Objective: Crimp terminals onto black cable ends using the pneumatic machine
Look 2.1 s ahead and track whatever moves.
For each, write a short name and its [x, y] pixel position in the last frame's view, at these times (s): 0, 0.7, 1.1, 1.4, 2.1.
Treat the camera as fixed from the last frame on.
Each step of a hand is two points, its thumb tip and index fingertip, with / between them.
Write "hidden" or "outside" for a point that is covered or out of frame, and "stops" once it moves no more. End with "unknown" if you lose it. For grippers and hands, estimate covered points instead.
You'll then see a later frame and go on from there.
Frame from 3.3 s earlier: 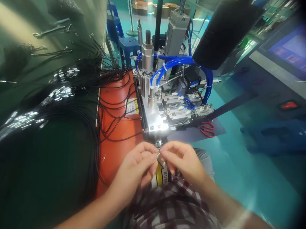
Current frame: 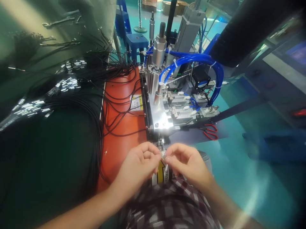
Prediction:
black cable with small metal end: [163, 155] [157, 148] [158, 148] [158, 149] [162, 155]
left hand: [165, 154]/[159, 159] [157, 146]/[155, 149] [158, 147]/[155, 151] [157, 146]/[155, 150] [164, 155]/[159, 161]
right hand: [162, 159]/[167, 160] [155, 151]/[159, 149] [156, 149]/[160, 152] [158, 150]/[161, 153] [164, 150]/[164, 155]

